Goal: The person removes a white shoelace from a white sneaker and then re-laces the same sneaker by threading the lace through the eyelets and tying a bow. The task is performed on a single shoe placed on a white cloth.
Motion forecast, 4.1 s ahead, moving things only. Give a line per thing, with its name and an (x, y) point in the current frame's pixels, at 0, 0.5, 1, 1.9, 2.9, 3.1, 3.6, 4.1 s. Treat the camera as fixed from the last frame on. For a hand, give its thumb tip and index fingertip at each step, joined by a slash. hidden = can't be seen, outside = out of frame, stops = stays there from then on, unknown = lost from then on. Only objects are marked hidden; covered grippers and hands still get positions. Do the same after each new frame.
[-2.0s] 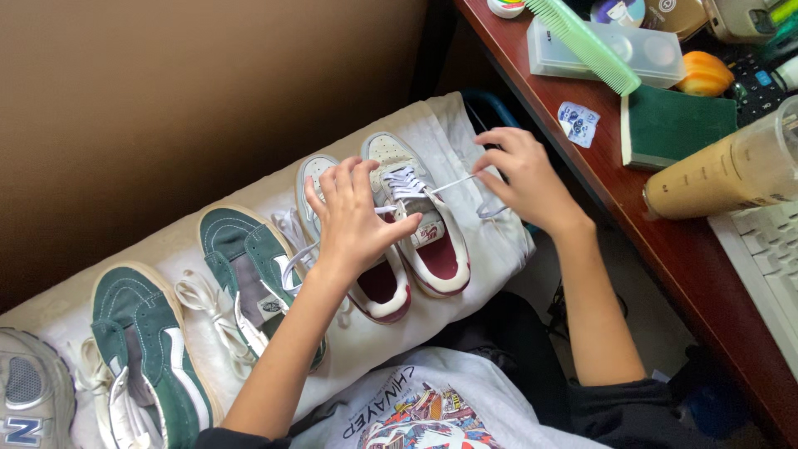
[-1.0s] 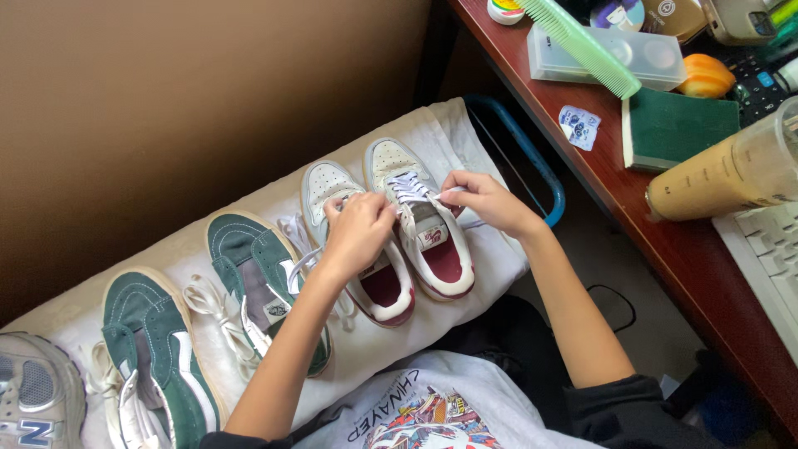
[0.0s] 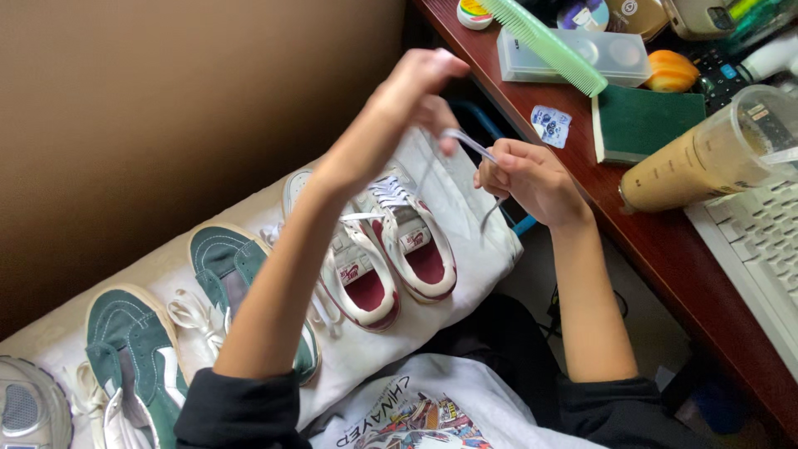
white shoelace: (430, 160) (418, 216) (431, 181) (376, 186) stops
left hand: (432, 71)/(457, 76) (437, 181)/(424, 187) (414, 160)/(402, 154) (406, 218)/(370, 211) (371, 224)/(372, 226) (374, 226)/(373, 227) (382, 226)/(378, 230) (367, 216)/(362, 217)
right hand: (506, 159)/(510, 177) (433, 196)/(432, 206) (515, 140)/(525, 158) (417, 172)/(414, 158) (399, 208)/(399, 203) (394, 213)/(395, 207) (393, 215)/(396, 212) (398, 221)/(400, 214)

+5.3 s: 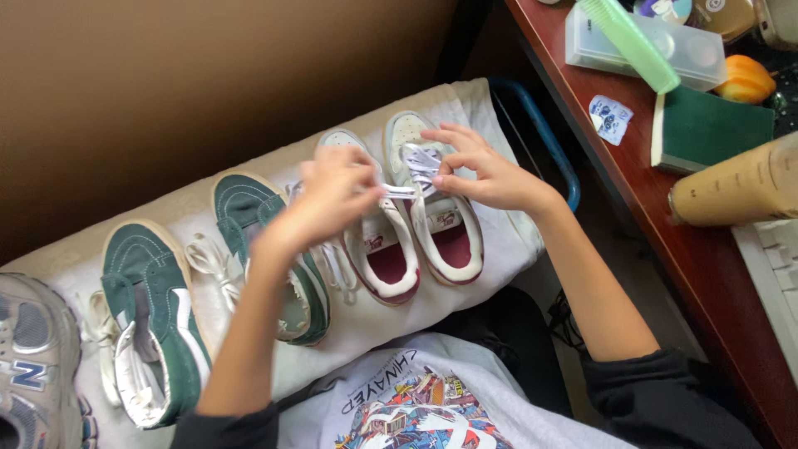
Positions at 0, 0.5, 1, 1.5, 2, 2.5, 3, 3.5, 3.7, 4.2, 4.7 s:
white shoelace: (411, 178) (394, 190) (423, 174) (422, 187) (434, 170) (432, 173) (407, 180) (401, 201) (402, 181) (417, 198) (452, 205)
left hand: (378, 196)/(371, 189) (290, 208)/(287, 198) (404, 197)/(397, 190) (355, 213)/(339, 207) (418, 199)/(413, 200) (417, 182)/(406, 192) (371, 159)/(361, 179) (378, 190)/(372, 199) (347, 180)/(335, 198) (415, 203)/(404, 217) (450, 202)/(457, 191)
right hand: (437, 188)/(441, 191) (427, 187)/(440, 192) (440, 175)/(454, 186) (446, 176)/(448, 171) (457, 205)/(486, 205) (456, 183)/(473, 190) (438, 185)/(427, 189) (422, 187)/(413, 183) (435, 182)/(434, 195) (409, 190)/(401, 170) (472, 228)/(477, 210)

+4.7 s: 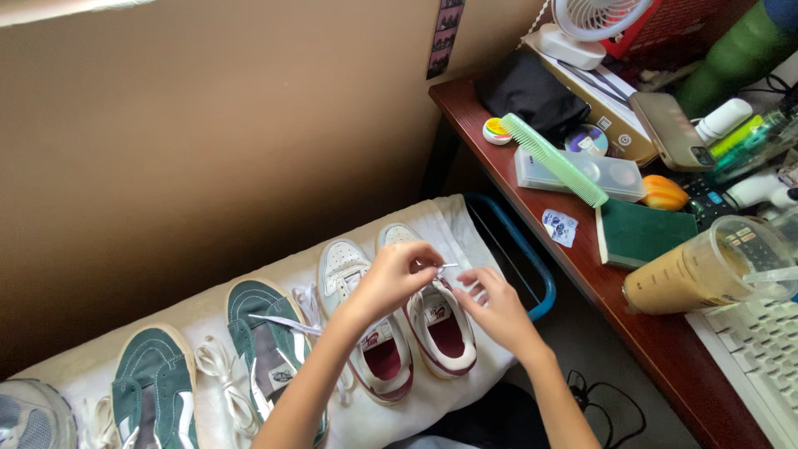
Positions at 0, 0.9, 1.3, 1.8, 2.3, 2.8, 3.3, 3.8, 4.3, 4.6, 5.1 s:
white shoelace: (436, 273) (432, 261) (424, 252) (440, 246) (441, 242) (436, 239) (437, 240) (421, 250) stops
left hand: (434, 271)/(439, 262) (430, 249)/(427, 243) (407, 239)/(405, 234) (433, 257)/(429, 256) (436, 257)/(430, 259) (443, 259)/(434, 261) (441, 269)/(434, 253) (437, 287)/(397, 228) (438, 286)/(398, 231) stops
right hand: (455, 294)/(458, 278) (456, 280)/(461, 280) (461, 272)/(459, 284) (463, 266)/(458, 278) (463, 266)/(458, 277) (462, 266)/(458, 277) (459, 264)/(449, 257) (482, 242)/(476, 240) (458, 265)/(454, 253) (469, 257)/(468, 250) (454, 267)/(452, 259)

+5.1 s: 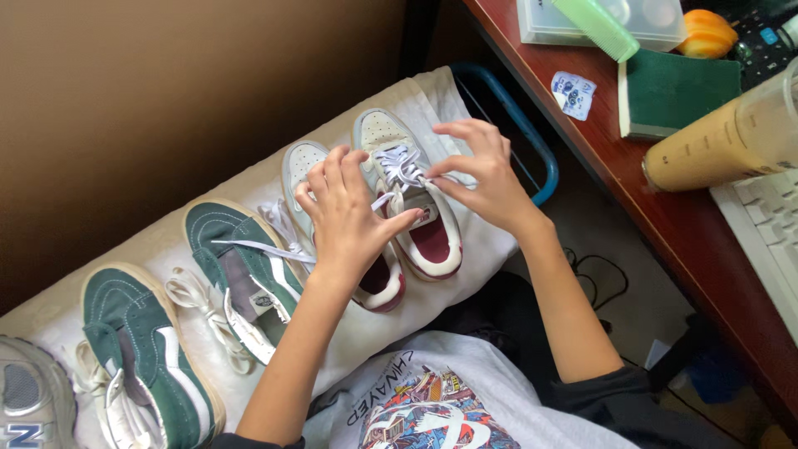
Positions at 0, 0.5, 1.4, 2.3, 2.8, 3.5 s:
white shoelace: (401, 171) (400, 172) (400, 173) (404, 172) (467, 173) (447, 154)
left hand: (419, 217)/(363, 157) (417, 218)/(362, 159) (416, 219)/(361, 160) (379, 184)/(370, 192) (470, 130)/(468, 124) (353, 88)/(364, 118)
right hand: (440, 189)/(436, 180) (469, 182)/(462, 160) (437, 184)/(441, 183) (476, 165)/(481, 187) (489, 159)/(483, 184) (602, 160)/(591, 183)

